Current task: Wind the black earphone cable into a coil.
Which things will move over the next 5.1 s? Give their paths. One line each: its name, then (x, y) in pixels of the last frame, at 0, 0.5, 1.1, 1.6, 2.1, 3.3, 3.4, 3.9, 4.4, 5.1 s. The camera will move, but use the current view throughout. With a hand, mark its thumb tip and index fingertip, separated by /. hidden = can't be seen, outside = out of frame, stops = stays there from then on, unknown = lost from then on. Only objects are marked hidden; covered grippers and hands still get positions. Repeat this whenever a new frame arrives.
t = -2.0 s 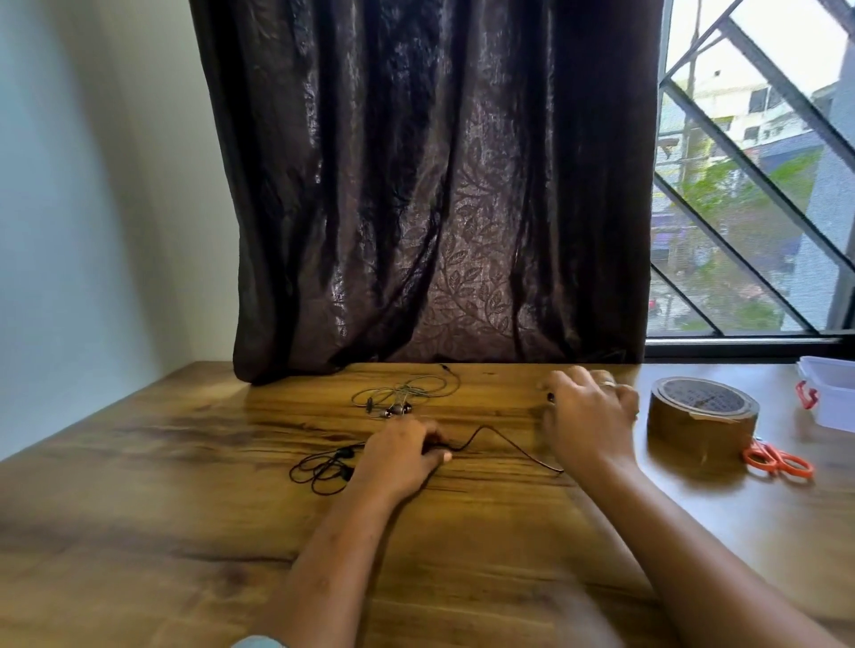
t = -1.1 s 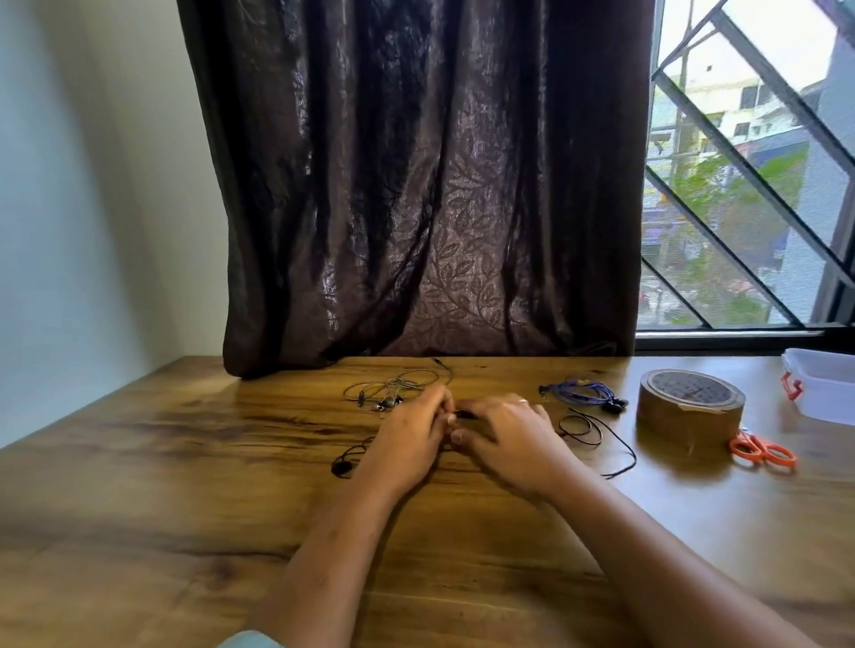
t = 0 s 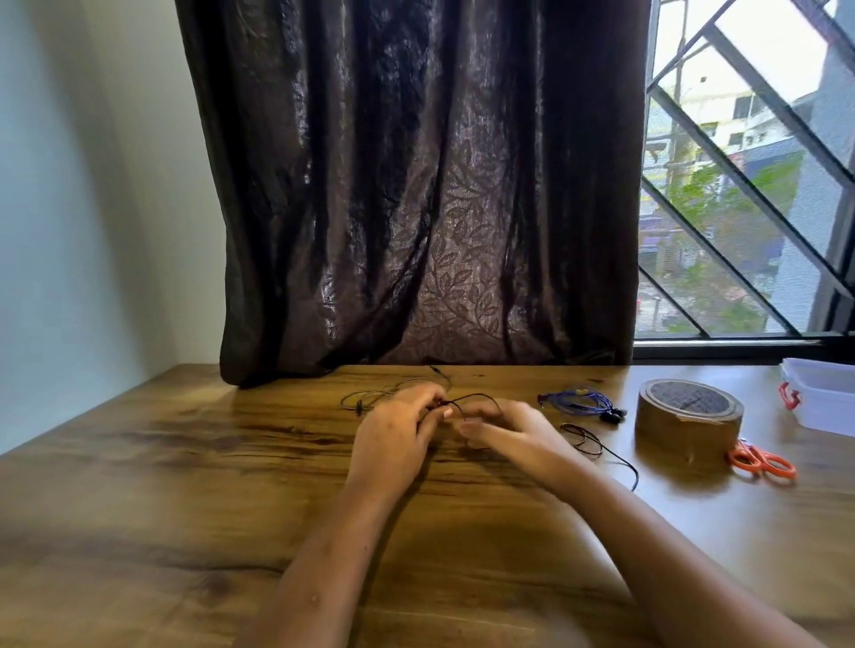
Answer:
black earphones: (461, 399) (485, 392) (490, 394) (485, 418) (470, 398) (340, 460) (458, 397) (344, 468) (442, 414) (344, 466)
left hand: (444, 406)/(449, 398) (416, 398)/(424, 391) (349, 409)/(361, 392) (489, 407)/(502, 407) (357, 390)/(358, 393) (485, 405)/(481, 422) (436, 377)/(427, 399) (475, 399)/(483, 415) (414, 381)/(412, 375) (523, 461)/(532, 472)
right hand: (458, 424)/(449, 421) (516, 378)/(516, 398) (519, 383)/(524, 401) (476, 412)/(475, 419) (514, 386)/(519, 404) (473, 411)/(467, 428) (479, 398)/(485, 418) (471, 405)/(467, 420) (483, 396)/(487, 411) (511, 383)/(511, 399)

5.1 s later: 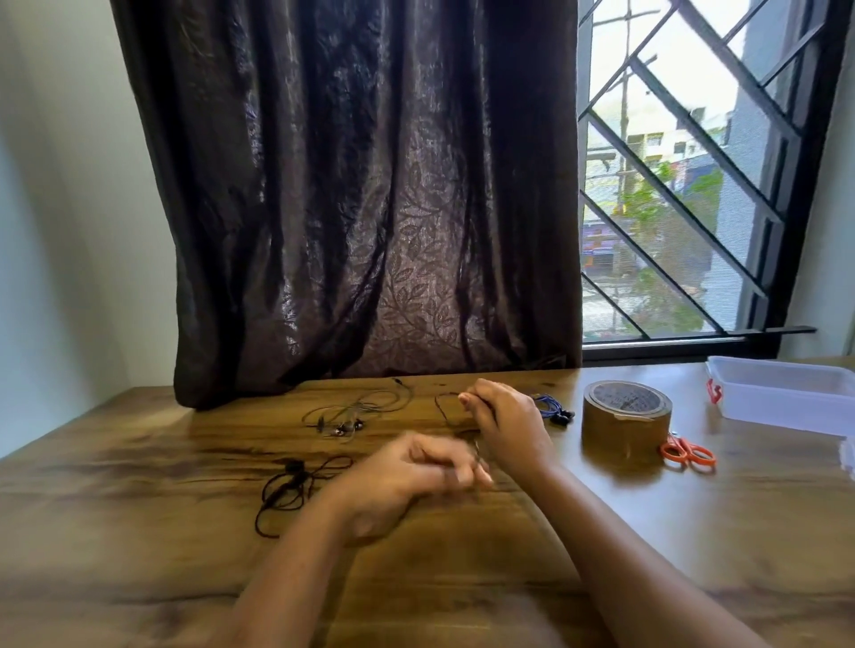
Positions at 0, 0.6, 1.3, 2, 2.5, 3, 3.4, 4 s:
black earphones: (301, 486) (307, 488) (314, 485) (297, 490) (293, 490) (423, 432) (345, 434) (402, 425)
left hand: (471, 469)/(480, 479) (442, 426)/(449, 424) (408, 405)/(414, 418) (411, 408)/(443, 387) (363, 403)/(378, 425) (437, 409)/(474, 400) (345, 383)/(342, 351) (400, 393)/(426, 362)
right hand: (463, 394)/(463, 409) (445, 414)/(436, 412) (462, 379)/(448, 360) (426, 422)/(414, 438) (392, 438)/(401, 444) (476, 410)/(463, 406) (369, 452)/(377, 469) (432, 418)/(424, 428)

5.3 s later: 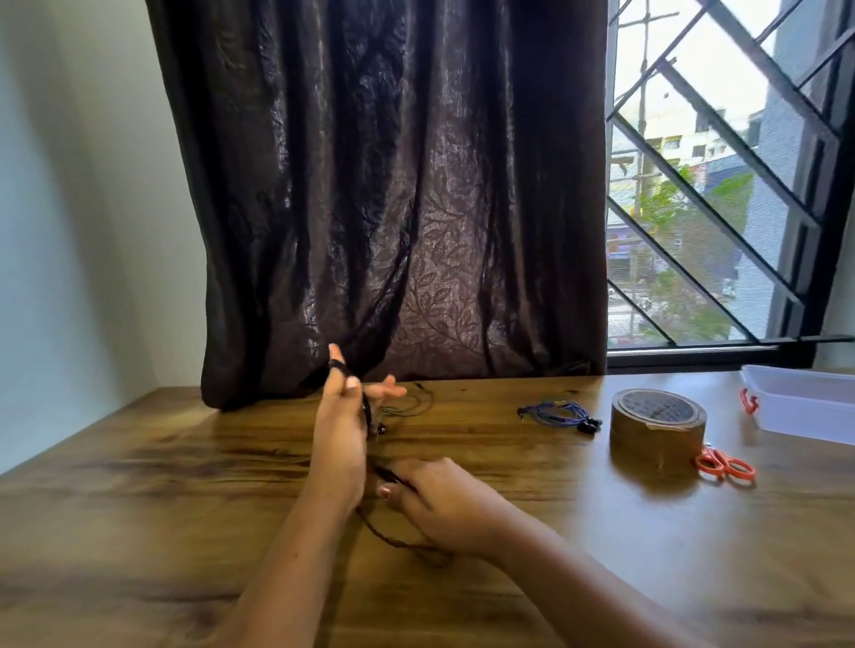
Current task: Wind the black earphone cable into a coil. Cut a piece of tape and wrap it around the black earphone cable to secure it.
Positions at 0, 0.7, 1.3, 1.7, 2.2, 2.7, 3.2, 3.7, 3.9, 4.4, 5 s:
black earphones: (366, 417) (425, 419) (447, 449) (449, 440) (421, 421) (459, 438) (456, 463) (456, 481) (458, 481) stops
left hand: (350, 378)/(342, 342) (423, 395)/(456, 368) (449, 433)/(476, 421) (440, 427)/(487, 417) (408, 402)/(436, 372) (423, 405)/(452, 430) (436, 449)/(437, 443) (441, 466)/(431, 455) (448, 462)/(433, 457) (435, 431)/(433, 426) (597, 540)/(605, 529)
right hand: (381, 484)/(378, 496) (467, 422)/(454, 431) (464, 400)/(459, 402) (467, 413)/(453, 416) (436, 419)/(423, 438) (467, 410)/(456, 430) (462, 438)/(449, 427) (465, 456)/(460, 459) (465, 456)/(457, 457) (500, 424)/(489, 422) (726, 453)/(720, 410)

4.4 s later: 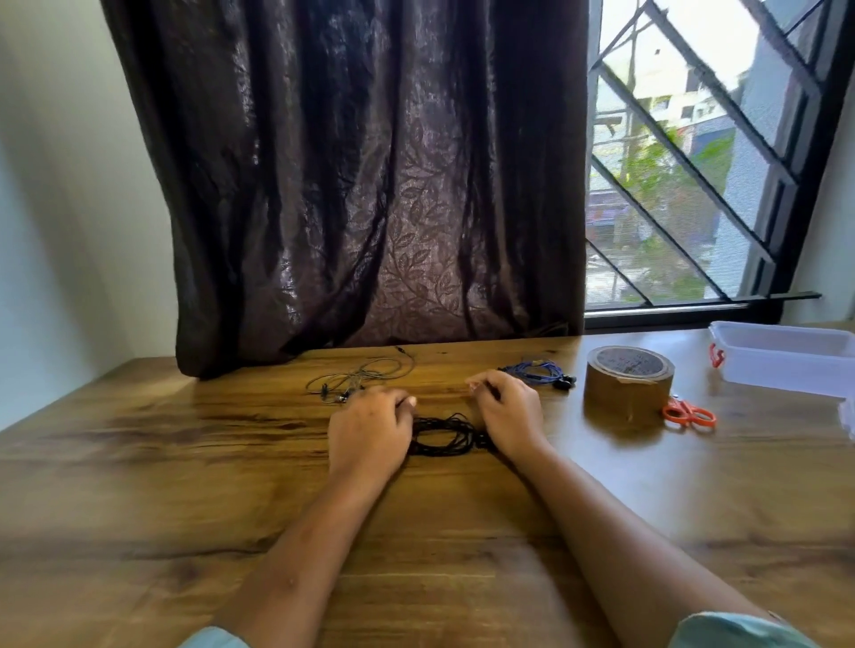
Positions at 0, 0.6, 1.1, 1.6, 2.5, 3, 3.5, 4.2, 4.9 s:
piece of brown tape: hidden hidden hidden (624, 385) (616, 386) (502, 373) (447, 397) (455, 359) (470, 371)
left hand: (411, 390)/(410, 386) (565, 484)/(573, 474) (628, 407)/(623, 371) (616, 397)/(619, 379) (584, 380)/(578, 349) (433, 420)/(397, 420) (423, 414)/(420, 405) (432, 399)/(441, 393) (440, 397)/(442, 383)
right hand: (477, 382)/(466, 381) (690, 402)/(687, 362) (646, 383)/(630, 366) (642, 387)/(629, 386) (628, 382)/(617, 377) (507, 375)/(504, 376) (452, 392)/(449, 396) (445, 379)/(453, 363) (459, 410)/(465, 374)

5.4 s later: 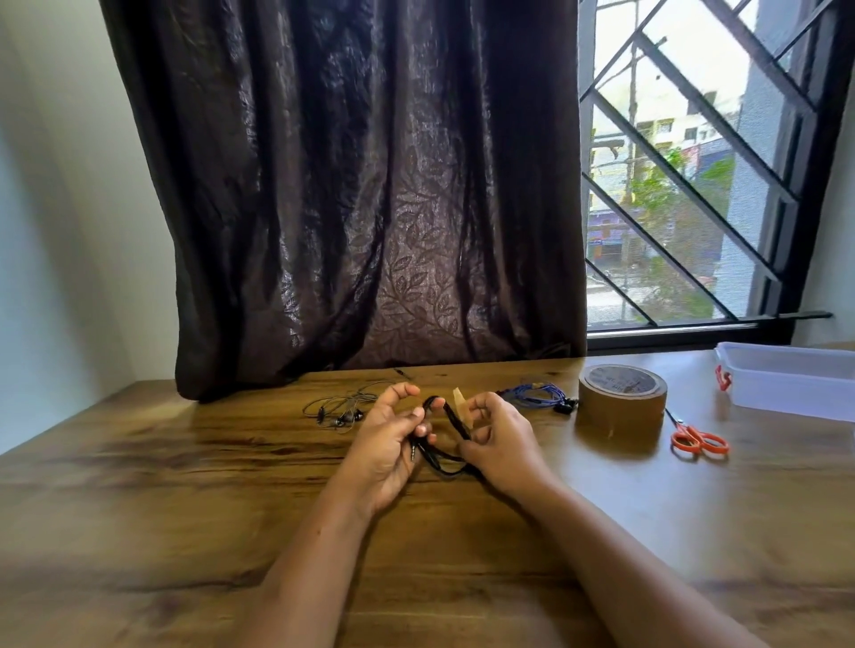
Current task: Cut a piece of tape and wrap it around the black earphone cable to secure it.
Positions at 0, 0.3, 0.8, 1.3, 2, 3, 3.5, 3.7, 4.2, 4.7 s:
black earphones: (444, 438) (440, 439) (446, 445) (457, 443) (458, 452) stops
piece of brown tape: (461, 406) (465, 394) (492, 370) (479, 383) (466, 383) (443, 412) (442, 418) (439, 415) (450, 418) (457, 420)
left hand: (421, 413)/(424, 389) (425, 421)/(435, 395) (433, 415)/(446, 408) (428, 416)/(445, 407) (432, 410)/(444, 424) (436, 413)/(456, 423) (431, 407)/(447, 409) (432, 404)/(450, 403) (445, 405)/(461, 419) (459, 417)/(457, 409)
right hand: (452, 445)/(459, 411) (448, 440)/(460, 397) (480, 388)/(485, 374) (464, 419)/(474, 386) (459, 424)/(460, 387) (464, 431)/(443, 412) (454, 433)/(437, 393) (448, 417)/(434, 412) (456, 418)/(445, 402) (459, 415)/(457, 424)

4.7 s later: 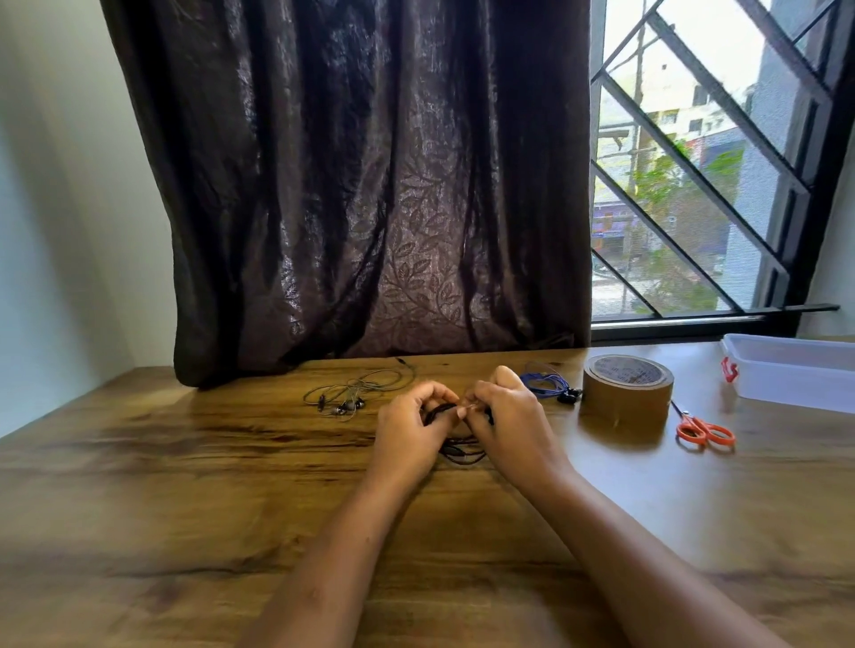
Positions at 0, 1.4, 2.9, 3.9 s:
black earphones: (458, 441) (459, 440) (458, 440) (504, 402)
left hand: (463, 405)/(461, 397) (453, 403)/(466, 413) (446, 405)/(456, 405) (453, 422)/(453, 398)
right hand: (463, 404)/(460, 412) (461, 414)/(454, 407) (459, 412)/(458, 412) (527, 418)/(503, 400)

